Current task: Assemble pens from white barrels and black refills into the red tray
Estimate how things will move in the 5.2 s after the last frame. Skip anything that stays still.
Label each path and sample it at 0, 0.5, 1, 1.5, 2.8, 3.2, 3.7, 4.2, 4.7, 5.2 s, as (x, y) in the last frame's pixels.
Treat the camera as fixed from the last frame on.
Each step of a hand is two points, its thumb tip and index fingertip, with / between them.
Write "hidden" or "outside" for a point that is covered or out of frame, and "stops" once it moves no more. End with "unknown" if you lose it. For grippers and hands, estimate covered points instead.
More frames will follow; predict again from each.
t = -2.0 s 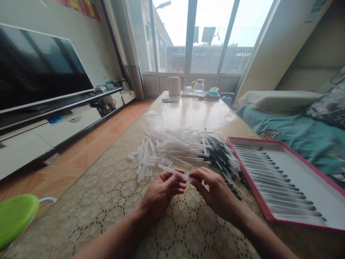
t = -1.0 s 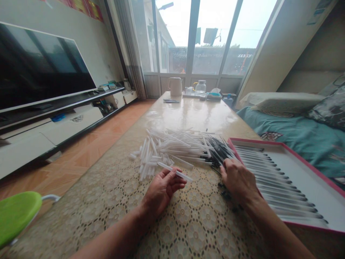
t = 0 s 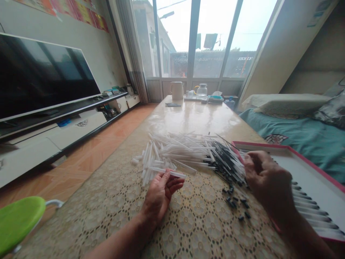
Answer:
white pen barrel: (168, 172) (160, 169) (161, 169) (159, 169) (164, 170) (178, 179) (174, 174) (177, 178) stops
black pen refill: (231, 145) (194, 175) (195, 173) (196, 173) (197, 173) hidden hidden hidden hidden hidden
small black pen tip: hidden hidden hidden hidden hidden hidden hidden (226, 190) (204, 181) (202, 182)
left hand: (171, 171)/(173, 172) (164, 168)/(165, 169) (165, 168)/(165, 168) (163, 168)/(165, 169) (167, 169)/(167, 168) (182, 179)/(186, 177) (176, 176)/(177, 173) (182, 179)/(182, 177) stops
right hand: (244, 160)/(242, 160) (213, 182)/(211, 186) (214, 180)/(213, 184) (216, 179)/(214, 183) (216, 176)/(214, 180) (205, 183)/(197, 177) (237, 185)/(236, 188) (235, 192)/(229, 193) (205, 182)/(204, 180) (200, 184)/(202, 183)

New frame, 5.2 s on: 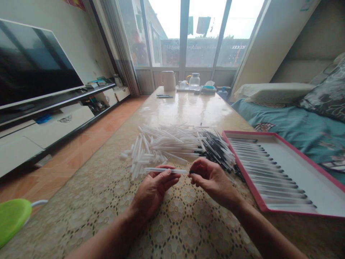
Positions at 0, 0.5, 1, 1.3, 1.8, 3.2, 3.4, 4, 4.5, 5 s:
white pen barrel: (167, 171) (166, 171) (166, 171) (167, 171) (167, 171) (167, 172) (169, 172) (181, 165) (186, 164) (189, 167)
left hand: (172, 171)/(173, 168) (172, 172)/(173, 168) (173, 172)/(174, 170) (172, 172)/(173, 169) (172, 172)/(173, 169) (173, 173)/(175, 171) (174, 172)/(175, 171) (170, 171)/(169, 162) (166, 175)/(169, 171) (164, 175)/(168, 171)
right hand: (189, 175)/(191, 173) (186, 176)/(189, 173) (186, 171)/(189, 180) (189, 170)/(189, 176) (187, 172)/(188, 177) (187, 173)/(190, 182) (189, 172)/(193, 183) (192, 173)/(187, 173) (196, 173)/(191, 172) (199, 173)/(195, 174)

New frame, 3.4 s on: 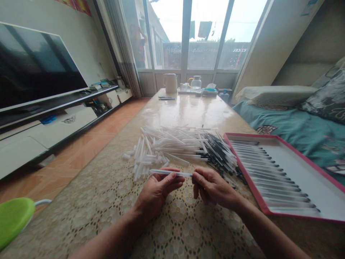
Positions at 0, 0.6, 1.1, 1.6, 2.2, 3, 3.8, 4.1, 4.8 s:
white pen barrel: (171, 173) (183, 166) (188, 166) (190, 168) (193, 172) (184, 176) (186, 175) (232, 143) (240, 139)
translucent white pen cap: hidden hidden (166, 173) (165, 173) (170, 169) (171, 175) (173, 172) (224, 139) (233, 139)
left hand: (176, 173)/(178, 172) (173, 172)/(172, 163) (168, 176)/(171, 172) (166, 176)/(170, 172) (170, 169)/(171, 169) (175, 173)/(174, 175) (177, 174)/(175, 167) (174, 170)/(173, 166) (176, 171)/(176, 171)
right hand: (191, 173)/(195, 185) (194, 174)/(189, 175) (198, 174)/(193, 174) (200, 175)/(197, 176) (202, 176)/(199, 177) (193, 179)/(196, 183) (194, 176)/(195, 181) (238, 148)/(232, 146) (245, 137)/(242, 140)

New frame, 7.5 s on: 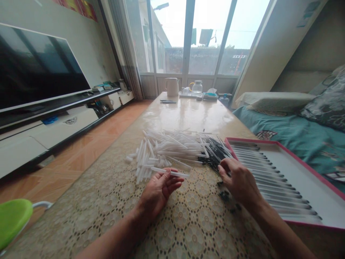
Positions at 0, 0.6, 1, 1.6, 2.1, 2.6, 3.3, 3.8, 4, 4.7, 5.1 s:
white pen barrel: (170, 173) (169, 172) (183, 187) (169, 172) (170, 174) (174, 176) stops
black pen refill: (217, 161) (193, 180) hidden hidden hidden hidden hidden hidden hidden hidden hidden
small black pen tip: hidden hidden hidden (212, 164) (203, 170) (197, 178) stops
left hand: (171, 171)/(174, 171) (171, 170)/(173, 171) (186, 186)/(191, 185) (172, 172)/(176, 170) (175, 173)/(178, 172) (178, 175)/(183, 175) (179, 176)/(183, 176) stops
right hand: (219, 168)/(220, 171) (202, 184)/(204, 188) (206, 175)/(203, 184) (214, 167)/(211, 166) (205, 171)/(203, 171) (196, 183)/(197, 181) (199, 176)/(196, 186) (197, 178)/(197, 185) (197, 179)/(199, 192) (196, 181)/(196, 188) (197, 181)/(196, 187)

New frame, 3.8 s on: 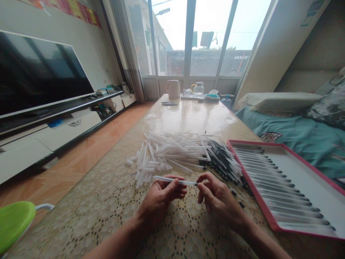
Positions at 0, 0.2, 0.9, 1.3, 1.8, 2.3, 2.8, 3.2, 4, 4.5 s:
white pen barrel: (175, 181) (175, 182) (176, 182) (176, 182) (176, 183) (175, 186) (195, 170) (195, 170) (190, 182) (188, 185)
small black pen tip: (198, 184) (197, 186) (198, 185) (199, 185) (197, 187) (191, 191) hidden hidden hidden hidden
translucent white pen cap: hidden hidden hidden hidden hidden hidden (164, 178) (162, 178) (168, 175) (172, 180)
left hand: (179, 181)/(184, 180) (180, 182)/(184, 181) (180, 182)/(185, 181) (180, 182)/(184, 181) (181, 183)/(185, 182) (188, 190)/(189, 188) (163, 178)/(170, 168) (164, 182)/(166, 177) (169, 172)/(168, 172) (176, 177)/(174, 180)
right hand: (198, 183)/(198, 190) (198, 184)/(200, 198) (197, 186)/(197, 193) (197, 186)/(197, 193) (197, 186)/(197, 197) (194, 192)/(190, 191) (205, 181)/(203, 183) (205, 182)/(205, 186) (206, 194)/(204, 193) (202, 194)/(201, 195)

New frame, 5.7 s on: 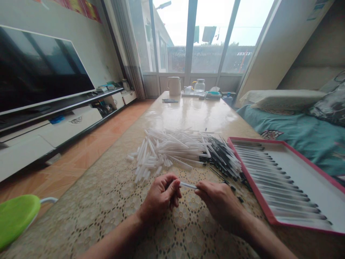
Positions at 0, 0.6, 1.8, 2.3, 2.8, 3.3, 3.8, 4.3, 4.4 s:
white pen barrel: (189, 186) (211, 161) hidden hidden hidden hidden hidden hidden hidden
translucent white pen cap: (176, 183) (200, 155) hidden hidden hidden hidden hidden hidden hidden
white pen barrel: hidden hidden hidden (215, 151) (179, 176) (175, 174) (168, 170) (170, 172) (170, 173)
black pen refill: hidden hidden hidden hidden hidden (214, 170) (197, 177) (203, 180) (202, 180)
left hand: (181, 180)/(180, 189) (179, 174)/(179, 169) (181, 175)/(182, 177) (183, 176)/(184, 180) (176, 172)/(181, 173) (175, 170)/(176, 173) (167, 166)/(168, 169) (173, 171)/(178, 170) (174, 171)/(179, 173)
right hand: (197, 191)/(200, 199) (221, 170)/(216, 171) (231, 143)/(231, 145) (217, 153)/(222, 159) (200, 179)/(202, 185) (221, 173)/(221, 177) (207, 182)/(209, 188) (213, 174)/(214, 181) (212, 175)/(214, 181)

